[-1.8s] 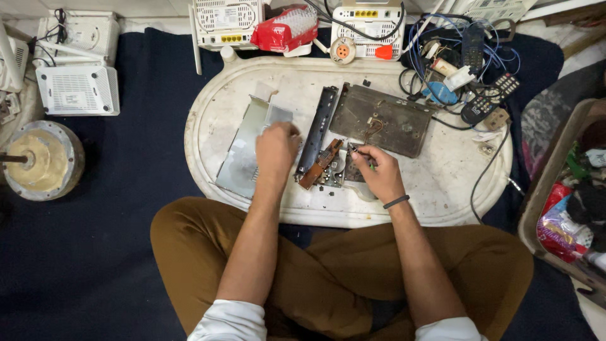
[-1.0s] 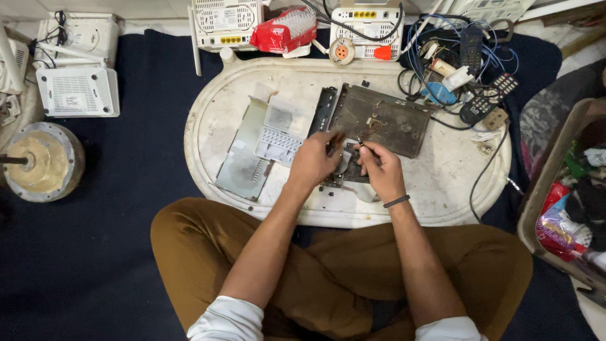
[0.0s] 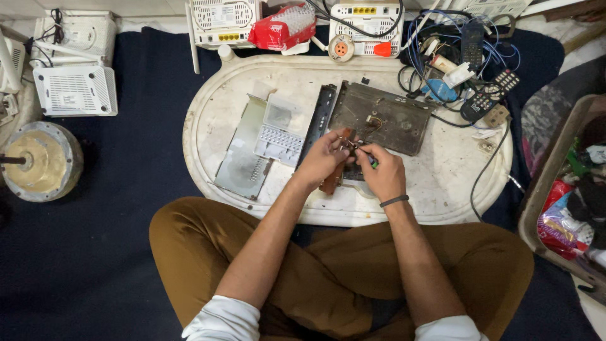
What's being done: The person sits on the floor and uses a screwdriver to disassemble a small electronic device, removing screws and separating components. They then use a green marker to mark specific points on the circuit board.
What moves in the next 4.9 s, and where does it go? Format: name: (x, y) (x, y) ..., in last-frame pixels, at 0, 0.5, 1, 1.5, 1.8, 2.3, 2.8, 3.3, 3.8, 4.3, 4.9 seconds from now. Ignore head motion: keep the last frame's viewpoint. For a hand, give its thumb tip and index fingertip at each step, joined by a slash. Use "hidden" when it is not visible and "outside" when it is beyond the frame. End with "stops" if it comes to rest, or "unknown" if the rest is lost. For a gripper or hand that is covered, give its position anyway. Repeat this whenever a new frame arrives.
narrow brown and green circuit board: (338, 162) (335, 145) (339, 147) (338, 147) (337, 147) (330, 148) (325, 149) (319, 153) (311, 160) stops
left hand: (347, 153)/(353, 133) (340, 150)/(347, 127) (342, 153)/(354, 134) (340, 153)/(349, 139) (339, 153)/(348, 139) (328, 154)/(342, 142) (333, 151)/(343, 141) (337, 152)/(344, 142) (334, 156)/(338, 151) (330, 157)/(334, 154) (334, 153)/(339, 153)
right hand: (358, 151)/(361, 149) (364, 146)/(370, 140) (365, 148)/(373, 142) (364, 149)/(368, 142) (365, 149)/(368, 142) (360, 152)/(364, 144) (359, 153)/(363, 145) (359, 155)/(363, 147) (355, 163)/(359, 158) (351, 166)/(354, 161) (352, 163)/(355, 156)

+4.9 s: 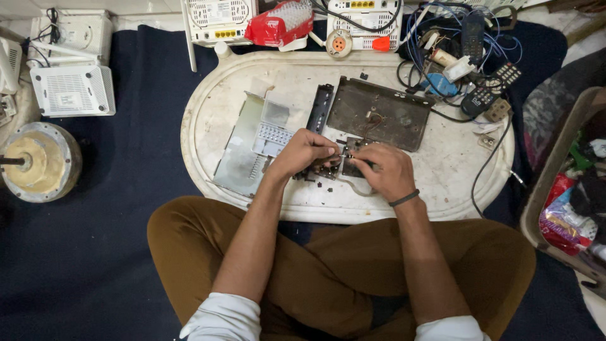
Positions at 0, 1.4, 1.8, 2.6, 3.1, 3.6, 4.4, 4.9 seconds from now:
small screwdriver with green and black handle: (362, 161) (358, 167) (358, 165) (357, 163) (359, 168) stops
left hand: (333, 151)/(339, 152) (331, 157)/(335, 159) (328, 154)/(337, 154) (331, 153)/(339, 152) (325, 162)/(340, 158) stops
right hand: (352, 161)/(355, 154) (349, 166)/(352, 161) (350, 163)/(352, 158) (348, 163)/(351, 157) (347, 165)/(353, 158) (340, 171)/(348, 165) (344, 169)/(352, 163) (347, 169)/(353, 162)

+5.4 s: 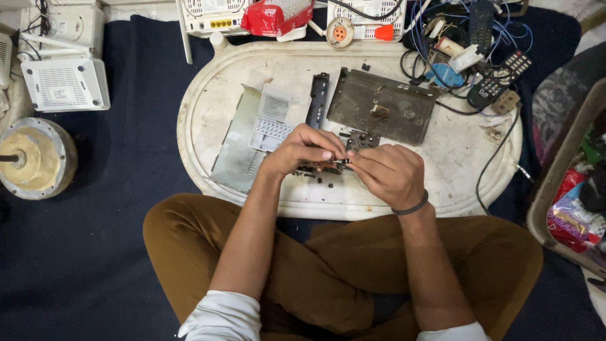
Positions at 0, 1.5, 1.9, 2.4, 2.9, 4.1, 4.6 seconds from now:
small screwdriver with green and black handle: (360, 165) (359, 165) (361, 163) (367, 156) (371, 150) (377, 142) (382, 138)
narrow brown and green circuit board: (312, 166) (312, 163) (313, 163) (321, 162) (323, 160) (340, 162) (327, 152)
left hand: (328, 156)/(340, 153) (333, 154)/(339, 154) (334, 151)/(341, 152) (335, 144)/(343, 144) (341, 138)/(349, 145) (348, 137)/(358, 138) (336, 123)/(345, 127)
right hand: (349, 167)/(354, 161) (351, 163)/(354, 158) (350, 162)/(354, 154) (352, 156)/(356, 148) (358, 149)/(361, 141) (366, 143)/(368, 136) (371, 137)/(374, 131)

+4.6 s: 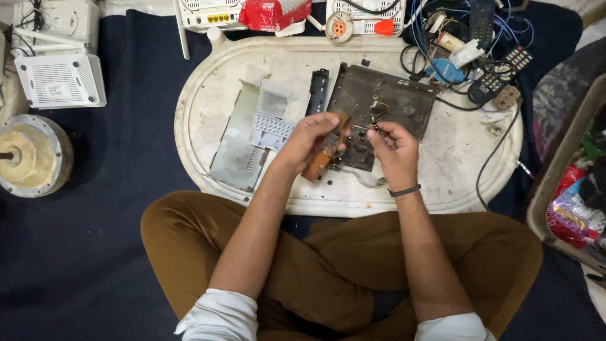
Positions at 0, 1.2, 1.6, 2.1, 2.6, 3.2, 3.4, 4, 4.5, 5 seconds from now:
small screwdriver with green and black handle: (382, 134) (360, 156) (372, 139) (378, 138) (373, 144) stops
narrow brown and green circuit board: (327, 149) (326, 190) stops
gray ribbon cable with black connector: (365, 178) (331, 149) (346, 143) (340, 142) (336, 142) (342, 139) (342, 139) (339, 143) stops
left hand: (336, 119)/(344, 123) (332, 119)/(338, 128) (355, 131)/(365, 110) (348, 125)/(365, 114) (344, 120)/(362, 125) (348, 125)/(360, 116) (350, 123)/(362, 115) (347, 124)/(362, 126) (347, 125)/(357, 133) (349, 125)/(357, 137)
right hand: (371, 134)/(374, 128) (346, 164)/(350, 157) (362, 139)/(364, 127) (370, 135)/(373, 123) (362, 138)/(366, 130) (365, 137)/(369, 128) (365, 137)/(368, 130) stops

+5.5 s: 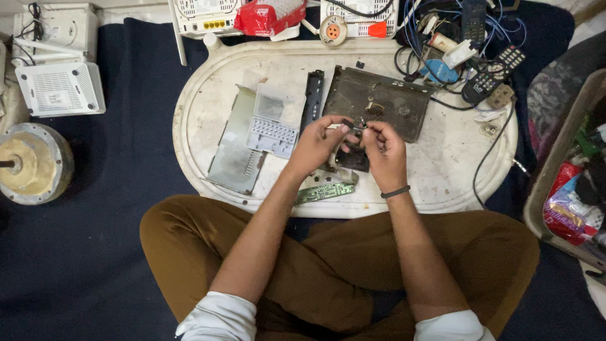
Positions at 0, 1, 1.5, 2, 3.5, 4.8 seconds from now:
small screwdriver with green and black handle: (373, 135) (373, 136) (371, 135) (368, 145) (364, 145) (358, 149)
gray ribbon cable with black connector: (339, 144) (340, 152) (339, 149) (338, 150) (339, 159) (338, 170)
left hand: (346, 129)/(352, 123) (356, 138)/(352, 135) (346, 127)/(339, 116) (346, 130)/(338, 118) (342, 137)/(337, 133) (334, 155)/(335, 157)
right hand: (365, 132)/(365, 126) (366, 132)/(361, 135) (364, 133)/(361, 122) (356, 138)/(357, 126) (355, 140)/(356, 133) (356, 157)/(363, 159)

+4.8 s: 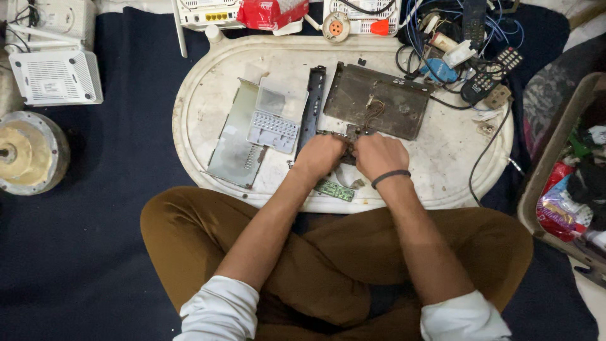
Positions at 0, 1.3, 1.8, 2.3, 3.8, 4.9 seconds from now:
small screwdriver with green and black handle: (360, 145) (361, 151) (365, 153) (361, 145) (368, 138) (377, 133)
gray ribbon cable with black connector: (339, 167) (340, 171) (343, 169) (343, 170) (345, 160) (347, 151)
left hand: (335, 151)/(336, 154) (339, 153)/(342, 150) (333, 155)/(342, 149) (335, 156)/(341, 151) (342, 138)/(346, 133) (349, 133)/(354, 129)
right hand: (358, 153)/(364, 155) (356, 152)/(357, 151) (354, 153)/(358, 152) (356, 150)/(358, 151) (358, 140)/(355, 136) (362, 137)/(364, 125)

